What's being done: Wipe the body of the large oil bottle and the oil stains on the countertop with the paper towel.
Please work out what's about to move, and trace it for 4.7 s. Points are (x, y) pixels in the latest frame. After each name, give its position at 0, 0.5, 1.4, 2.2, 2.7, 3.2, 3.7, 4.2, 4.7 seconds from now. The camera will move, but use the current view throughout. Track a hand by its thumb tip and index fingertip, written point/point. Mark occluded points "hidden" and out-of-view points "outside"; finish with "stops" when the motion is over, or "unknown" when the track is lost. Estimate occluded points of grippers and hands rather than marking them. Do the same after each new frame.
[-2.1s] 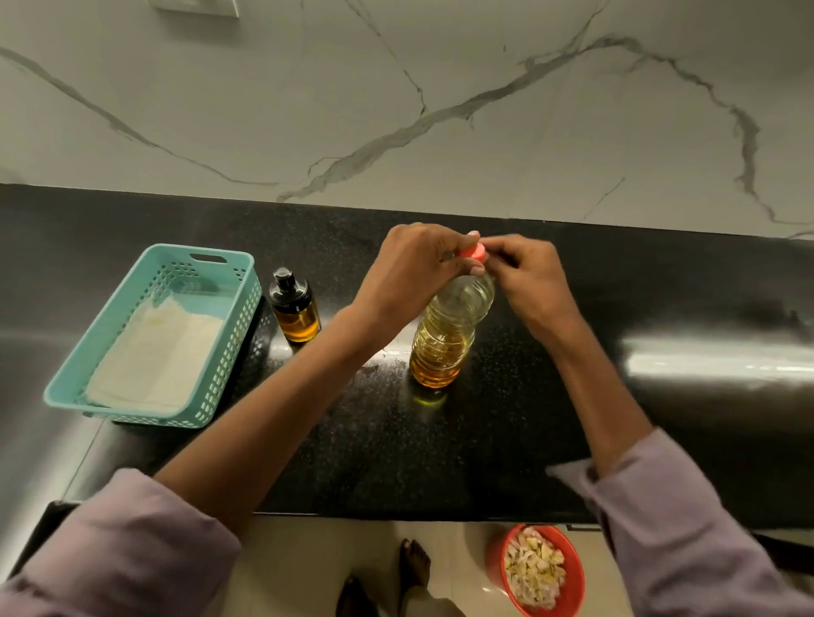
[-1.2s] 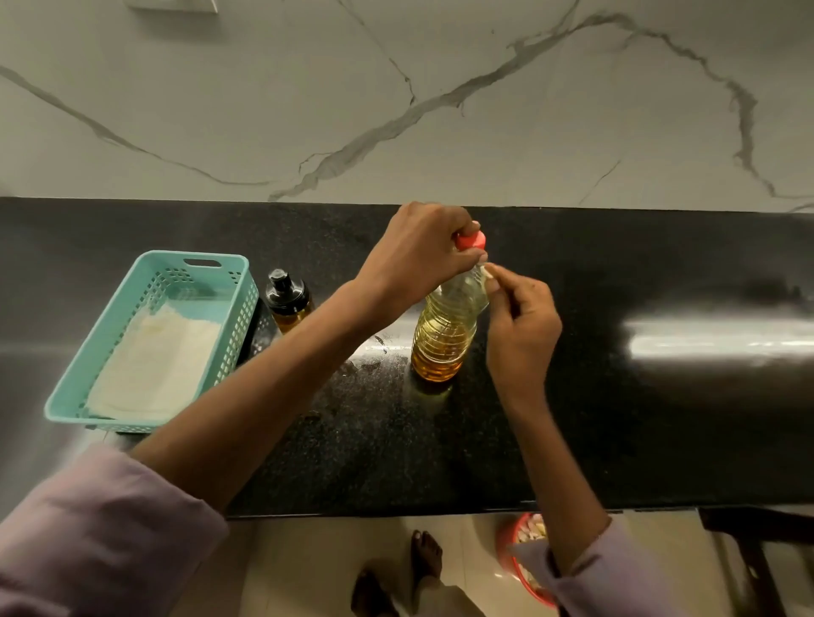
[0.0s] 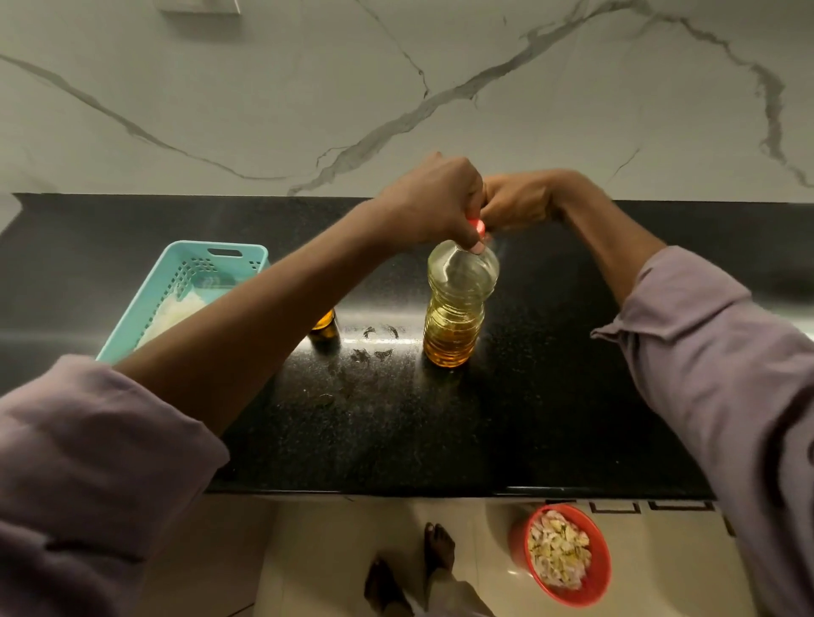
large clear oil bottle with red cap: (458, 300) (459, 300) (467, 274) (467, 287) stops
small wadded paper towel: hidden hidden (410, 300) (373, 317) (359, 334) (358, 361) (373, 334) (350, 374) (349, 351)
left hand: (484, 247)/(474, 229) (488, 242)/(478, 222) (502, 231)/(484, 216) (352, 287)/(339, 268) (328, 364)/(329, 360) (338, 354)/(340, 351) (326, 351)/(331, 348) (294, 357)/(296, 365) (279, 366)/(284, 369)
right hand: (467, 235)/(458, 240) (468, 251)/(466, 252) (433, 300)/(428, 304) (382, 330)/(380, 332) (373, 358)/(368, 356) (369, 380)/(363, 369) (389, 345)/(379, 340) (367, 393)/(361, 388) (360, 363)/(354, 359)

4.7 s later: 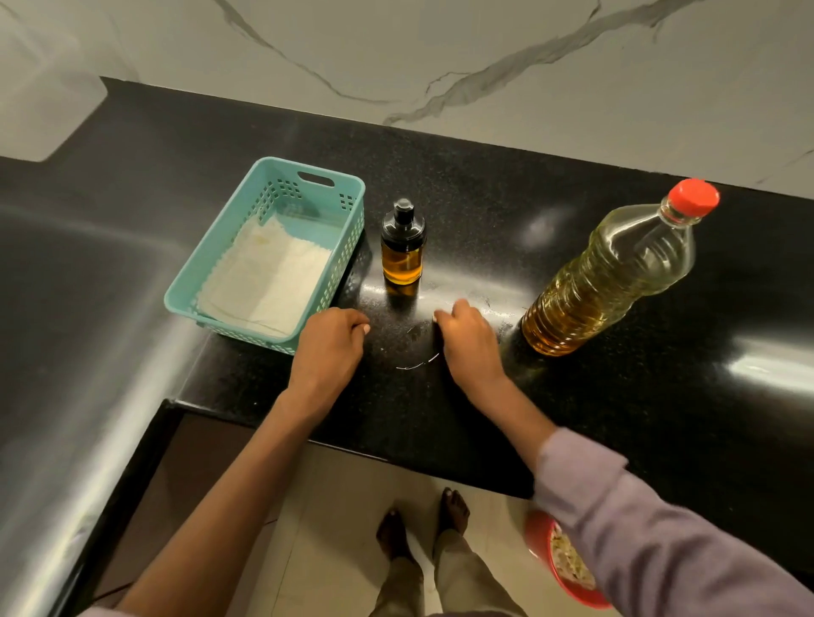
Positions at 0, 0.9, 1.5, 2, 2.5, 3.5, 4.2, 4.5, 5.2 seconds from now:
small wadded paper towel: (436, 317) (435, 376) (401, 382) (400, 389) (464, 334) (470, 355) (397, 382) (363, 350) (462, 337)
left hand: (365, 320)/(367, 324) (374, 330)/(370, 339) (375, 336)/(373, 337) (353, 339)/(350, 347) (362, 340)/(356, 349) (384, 337)/(377, 350) (364, 348)/(356, 360) (352, 355)/(353, 361) (397, 355)/(393, 361)
right hand: (446, 333)/(440, 327) (449, 383)/(436, 373) (411, 393)/(410, 397) (422, 384)/(418, 384) (479, 342)/(469, 347) (488, 370)/(476, 369) (422, 375)/(417, 377) (382, 356)/(372, 357) (473, 344)/(463, 353)

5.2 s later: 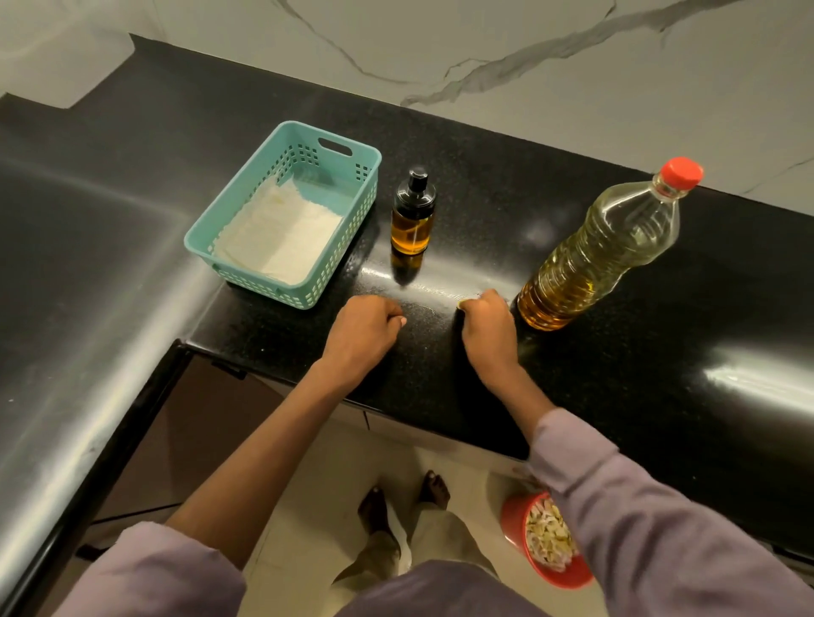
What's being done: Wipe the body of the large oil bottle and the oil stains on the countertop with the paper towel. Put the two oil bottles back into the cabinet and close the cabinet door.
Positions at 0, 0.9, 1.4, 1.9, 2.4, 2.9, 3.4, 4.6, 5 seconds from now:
small wadded paper towel: (462, 305) (424, 314) (399, 315) (458, 296) (454, 285) (457, 302) (459, 320) outside hidden
left hand: (401, 313)/(396, 320) (377, 315)/(372, 325) (347, 320)/(345, 329) (345, 320)/(346, 324) (343, 328)/(343, 330) (380, 327)/(379, 329) (410, 345)/(406, 351) outside (657, 615)/(640, 592)
right hand: (472, 313)/(462, 321) (439, 328)/(430, 336) (409, 311)/(406, 315) (479, 311)/(468, 313) (460, 290)/(454, 296) (491, 287)/(479, 288) (467, 341)/(458, 342) outside outside/(708, 611)

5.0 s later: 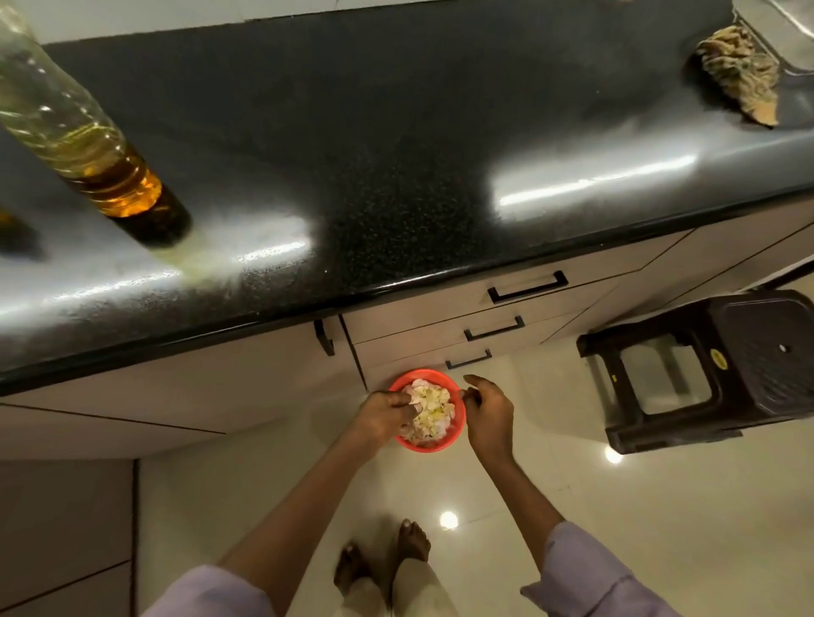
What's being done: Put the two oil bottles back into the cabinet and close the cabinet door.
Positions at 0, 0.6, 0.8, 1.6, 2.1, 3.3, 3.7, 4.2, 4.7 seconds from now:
large clear oil bottle with red cap: (61, 125) (61, 125) (61, 125) (52, 92) outside hidden hidden hidden hidden
left hand: (414, 415)/(410, 406) outside outside outside outside unknown
right hand: (470, 396)/(466, 384) (141, 283)/(186, 212) outside/(78, 115) outside/(40, 70) outside unknown

